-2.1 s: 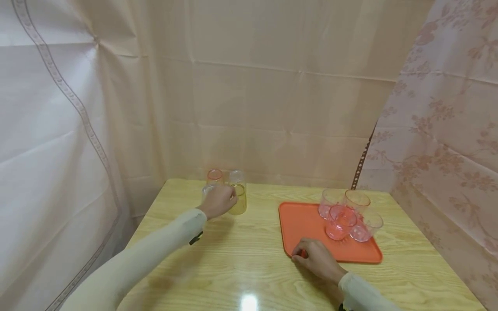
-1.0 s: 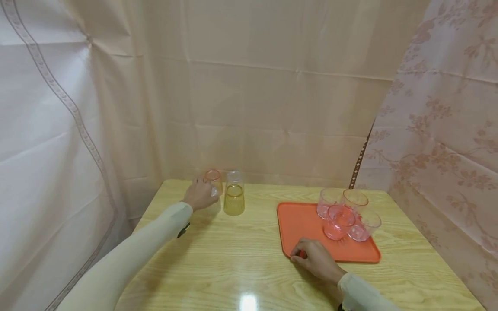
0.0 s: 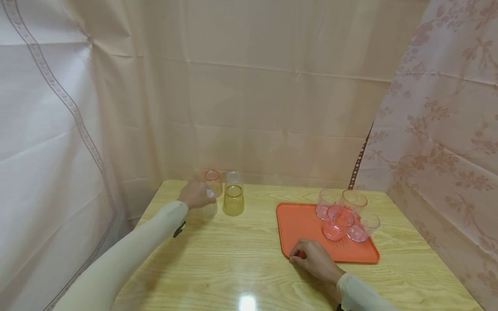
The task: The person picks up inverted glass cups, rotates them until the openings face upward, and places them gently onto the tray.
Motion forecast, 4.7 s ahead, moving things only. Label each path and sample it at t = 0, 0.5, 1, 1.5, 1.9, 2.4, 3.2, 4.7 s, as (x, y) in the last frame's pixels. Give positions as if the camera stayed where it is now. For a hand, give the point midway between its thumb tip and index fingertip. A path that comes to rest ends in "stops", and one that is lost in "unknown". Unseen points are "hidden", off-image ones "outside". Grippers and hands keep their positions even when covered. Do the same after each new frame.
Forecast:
clear glass cup: (208, 200) (204, 205) (207, 210) (216, 217) (226, 221) (238, 226) (257, 232) (276, 233)
left hand: (210, 199) (206, 199) (208, 205) (215, 211) (223, 216) (235, 221) (252, 226) (267, 233)
right hand: (291, 258) (290, 259) (290, 259) (290, 259) (290, 259) (291, 259) (289, 256) (291, 234)

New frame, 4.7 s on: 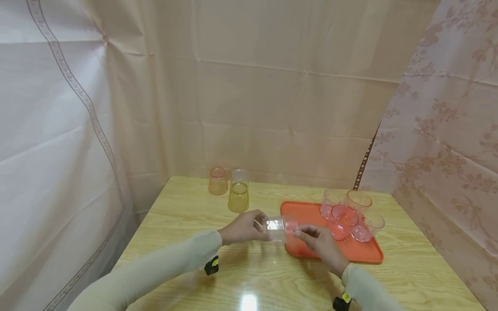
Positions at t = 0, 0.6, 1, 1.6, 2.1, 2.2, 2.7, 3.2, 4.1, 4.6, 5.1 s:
clear glass cup: (280, 230) (289, 221) (295, 217) (303, 212) (306, 209) (306, 209) (309, 205) stops
left hand: (271, 230) (270, 241) (274, 243) (279, 245) (282, 245) stops
right hand: (295, 231) (301, 224) (306, 221) (313, 215) (314, 211) (315, 211) (316, 207) (315, 205) (311, 204) (312, 204) (310, 208)

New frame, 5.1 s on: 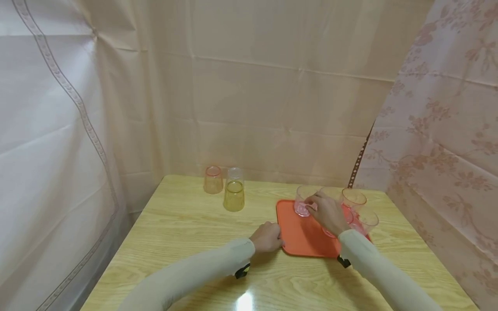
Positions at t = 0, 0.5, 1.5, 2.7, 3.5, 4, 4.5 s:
left hand: (281, 244) (280, 242) (277, 238) (236, 189) stops
right hand: (305, 206) (296, 227) (289, 253) stops

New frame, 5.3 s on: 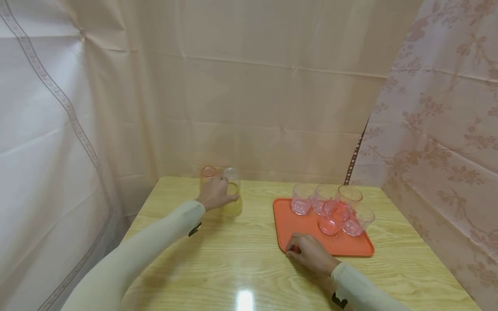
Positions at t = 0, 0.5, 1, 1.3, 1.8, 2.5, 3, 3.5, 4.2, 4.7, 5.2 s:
yellow glass cup: (231, 200) (235, 205) (242, 212) (246, 218) (256, 224) (267, 227) (271, 226) (277, 224) (289, 211) stops
left hand: (232, 194) (235, 198) (241, 206) (243, 213) (253, 215) (259, 220) (262, 223) (262, 231) (271, 245) (275, 247) (278, 246)
right hand: (286, 253) (287, 253) (287, 254) (287, 254) (284, 249) (283, 232) (287, 228) (290, 225) (298, 213) (296, 212) (292, 215)

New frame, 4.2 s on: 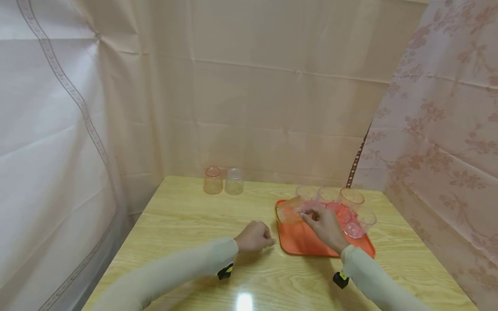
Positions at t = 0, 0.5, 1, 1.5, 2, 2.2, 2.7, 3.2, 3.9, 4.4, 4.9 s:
left hand: (273, 244) (277, 246) (280, 246) (281, 246) (280, 246) (280, 245) (279, 244) (278, 242) (279, 243) (269, 233) (243, 201)
right hand: (300, 214) (298, 212) (294, 215) (293, 214) (291, 213) (292, 212) (293, 217) (289, 243) (287, 253) stops

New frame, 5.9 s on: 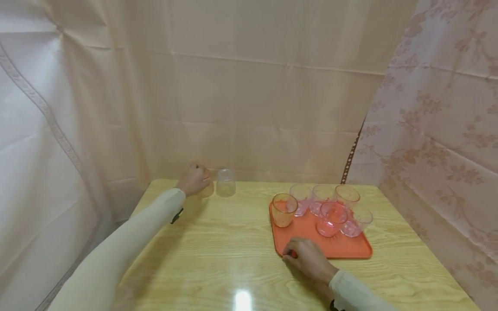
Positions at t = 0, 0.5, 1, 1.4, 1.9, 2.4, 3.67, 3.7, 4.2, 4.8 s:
orange-pink glass cup: (205, 182) (204, 182) (205, 182) (204, 183) (199, 186) (200, 191) (221, 211) (222, 211) (234, 220) (245, 224)
left hand: (209, 177) (206, 177) (210, 177) (211, 179) (205, 181) (205, 185) (223, 200) (224, 200) (234, 205) (240, 212)

